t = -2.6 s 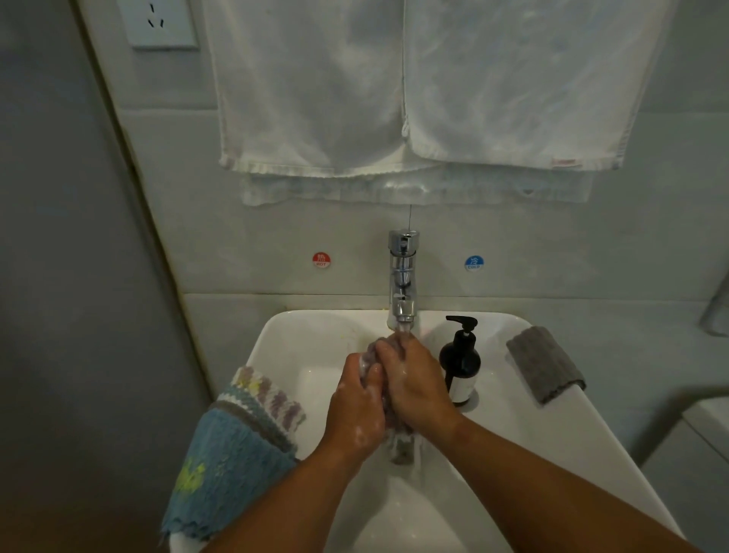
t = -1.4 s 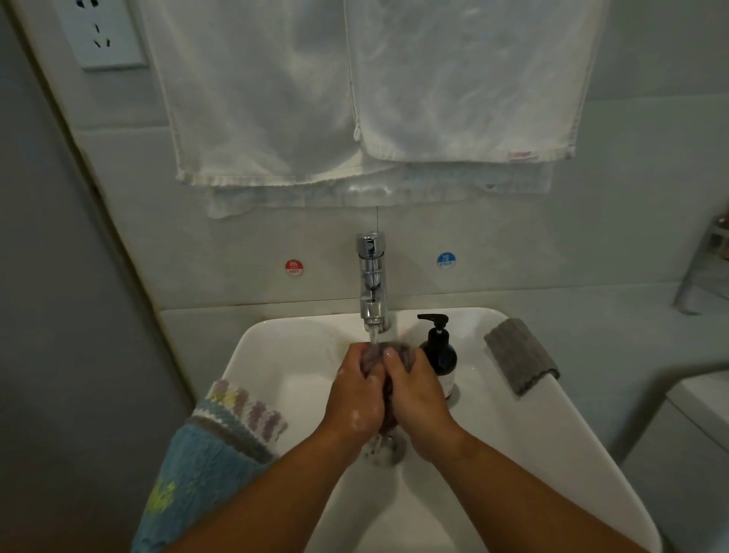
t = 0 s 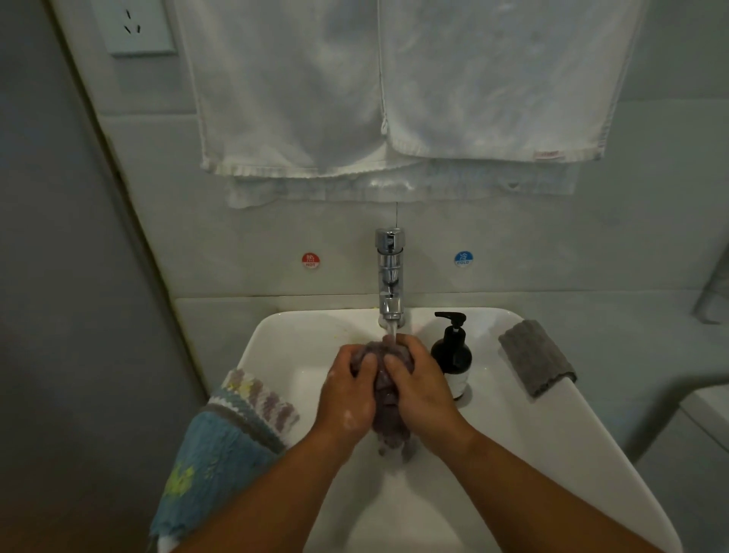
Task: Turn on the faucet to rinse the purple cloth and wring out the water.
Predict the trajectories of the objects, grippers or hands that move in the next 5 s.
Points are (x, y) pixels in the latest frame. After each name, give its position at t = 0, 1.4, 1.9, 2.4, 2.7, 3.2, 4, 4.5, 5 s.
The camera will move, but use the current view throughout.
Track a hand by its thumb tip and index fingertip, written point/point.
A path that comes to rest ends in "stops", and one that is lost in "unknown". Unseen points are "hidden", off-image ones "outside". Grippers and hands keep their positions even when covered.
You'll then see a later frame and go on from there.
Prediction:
purple cloth: (385, 385) (378, 371) (390, 387) (383, 376) (389, 391) (387, 380) (389, 377) (390, 387) (386, 372)
left hand: (368, 350)/(374, 347) (379, 369)/(372, 343) (376, 352)/(389, 366) (365, 358)/(372, 357) (374, 348)/(388, 365) (372, 364)/(378, 342) (383, 361)/(383, 338) (383, 364)/(380, 356) (368, 362)/(370, 349)
right hand: (386, 352)/(381, 335) (383, 355)/(377, 337) (395, 338)/(379, 376) (382, 362)/(378, 344) (380, 352)/(376, 360) (390, 362)/(381, 345) (398, 346)/(390, 338) (384, 359)/(381, 365) (378, 367)/(376, 340)

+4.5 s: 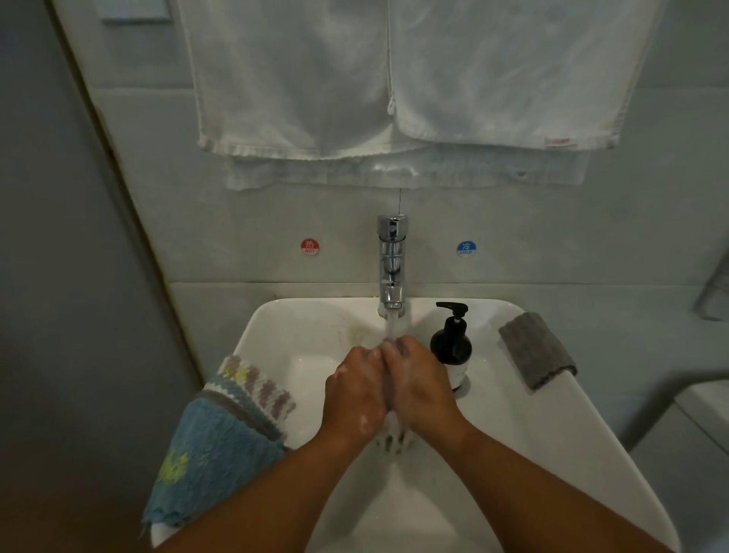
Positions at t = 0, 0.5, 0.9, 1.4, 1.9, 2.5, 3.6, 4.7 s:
purple cloth: (388, 376) (384, 362) (386, 362) (385, 357) (393, 353) (384, 359) (385, 362) (381, 366)
left hand: (382, 353)/(378, 346) (367, 351)/(368, 338) (381, 354)/(386, 346) (383, 353)/(392, 342) (383, 354)/(383, 349) (373, 350)/(377, 341) (389, 363)/(384, 340) (366, 346)/(371, 343)
right hand: (383, 349)/(379, 354) (377, 356)/(375, 329) (395, 333)/(387, 342) (391, 335)/(384, 337) (383, 346)/(382, 361) (383, 349)/(378, 335) (392, 339)/(389, 329) (381, 355)/(375, 335)

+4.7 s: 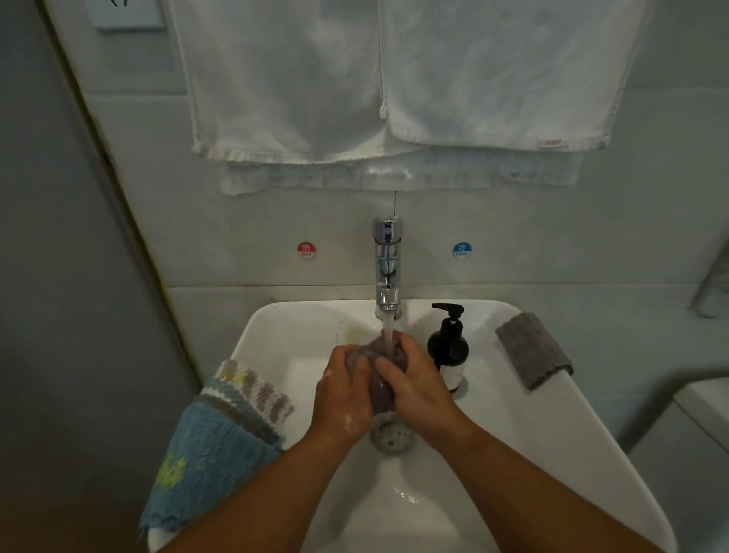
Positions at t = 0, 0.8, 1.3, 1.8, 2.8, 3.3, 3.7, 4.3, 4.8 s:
purple cloth: (378, 368) (386, 360) (384, 365) (389, 359) (384, 371) (389, 350) (383, 349) (383, 360) (383, 368)
left hand: (363, 349)/(368, 346) (368, 338)/(371, 329) (371, 333)/(374, 336) (373, 327)/(381, 337) (370, 329)/(385, 350) (375, 348)/(380, 333) (374, 340)/(381, 325) (386, 357)/(379, 342) (371, 355)/(374, 335)
right hand: (377, 357)/(372, 337) (386, 340)/(379, 325) (397, 315)/(382, 334) (388, 329)/(381, 339) (384, 329)/(376, 348) (385, 351)/(392, 320) (388, 331)/(380, 324) (377, 354)/(376, 365) (384, 345)/(382, 330)

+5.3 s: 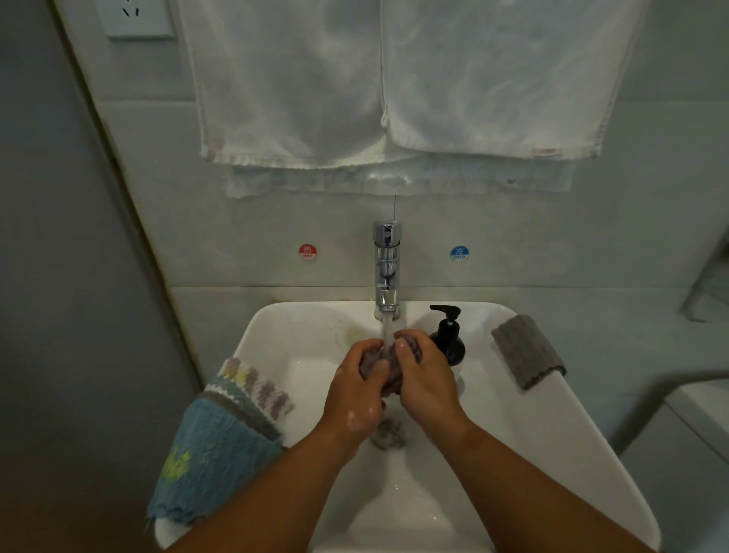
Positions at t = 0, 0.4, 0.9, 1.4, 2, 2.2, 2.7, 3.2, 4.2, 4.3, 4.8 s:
purple cloth: (388, 361) (385, 355) (385, 359) (383, 365) (393, 351) (396, 325) (379, 267) (383, 356) (378, 374) (380, 373) hidden
left hand: (382, 357)/(385, 339) (367, 340)/(379, 361) (382, 358)/(385, 338) (384, 355)/(385, 334) (391, 335)/(396, 332) (404, 323)/(403, 299) (385, 267)/(382, 249) (377, 338)/(382, 328) (360, 354)/(369, 348) (363, 351)/(375, 353) (370, 360)/(376, 373)
right hand: (402, 336)/(394, 331) (383, 339)/(375, 342) (395, 342)/(391, 329) (397, 336)/(388, 340) (397, 322)/(389, 326) (405, 294)/(401, 292) (378, 240)/(380, 221) (390, 337)/(378, 332) (384, 353)/(380, 340) (383, 351)/(380, 340) (380, 357)/(372, 386)

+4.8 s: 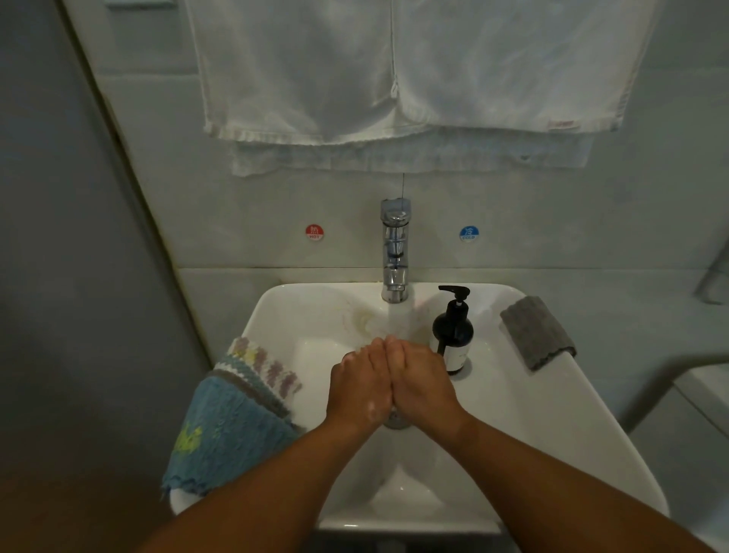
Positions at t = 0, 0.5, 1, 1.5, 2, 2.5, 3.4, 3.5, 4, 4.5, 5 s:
purple cloth: hidden hidden hidden hidden hidden hidden (393, 342) (390, 348) (384, 348) (388, 357) (394, 348)
left hand: (378, 340)/(384, 353) (378, 332)/(394, 335) (385, 350)/(381, 353) (389, 357)/(385, 349) (379, 337)/(390, 347) (412, 416)/(391, 372) (392, 332)/(390, 315) (391, 334)/(394, 312) (353, 325)/(364, 326) (352, 315)/(358, 315) (321, 329)/(336, 329)
right hand: (388, 337)/(380, 365) (390, 331)/(385, 333) (392, 336)/(385, 365) (394, 337)/(387, 370) (395, 335)/(388, 341) (387, 341)/(387, 366) (389, 337)/(392, 304) (389, 345)/(390, 299) (397, 345)/(394, 301) (396, 326)/(410, 327) (441, 318)/(439, 316)

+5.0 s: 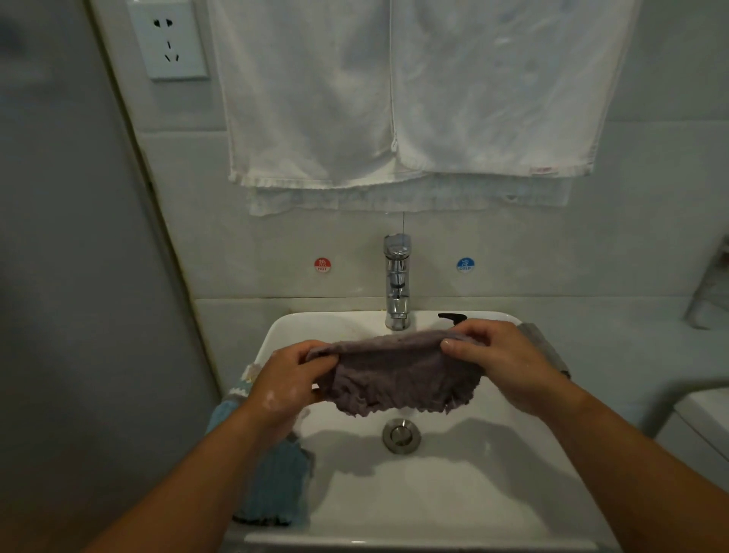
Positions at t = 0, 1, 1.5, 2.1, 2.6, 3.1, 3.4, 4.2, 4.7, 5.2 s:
purple cloth: (398, 373) (397, 360) (400, 367) (397, 357) (397, 366) (396, 366) (400, 386) (394, 400) (411, 400) (419, 411)
left hand: (330, 355)/(343, 355) (326, 330)/(338, 333) (334, 328)/(336, 338) (310, 323)/(317, 329) (312, 339)/(320, 338) (306, 329)/(317, 345) (319, 343)/(321, 350) (379, 374)/(394, 354) (386, 396)/(380, 368) (388, 407)/(384, 387)
right hand: (441, 343)/(439, 342) (449, 327)/(449, 328) (464, 301)/(460, 328) (471, 304)/(460, 313) (469, 319)/(458, 325) (471, 335)/(465, 337) (460, 339)/(457, 344) (385, 373)/(384, 355) (421, 367)/(411, 361) (429, 375)/(417, 371)

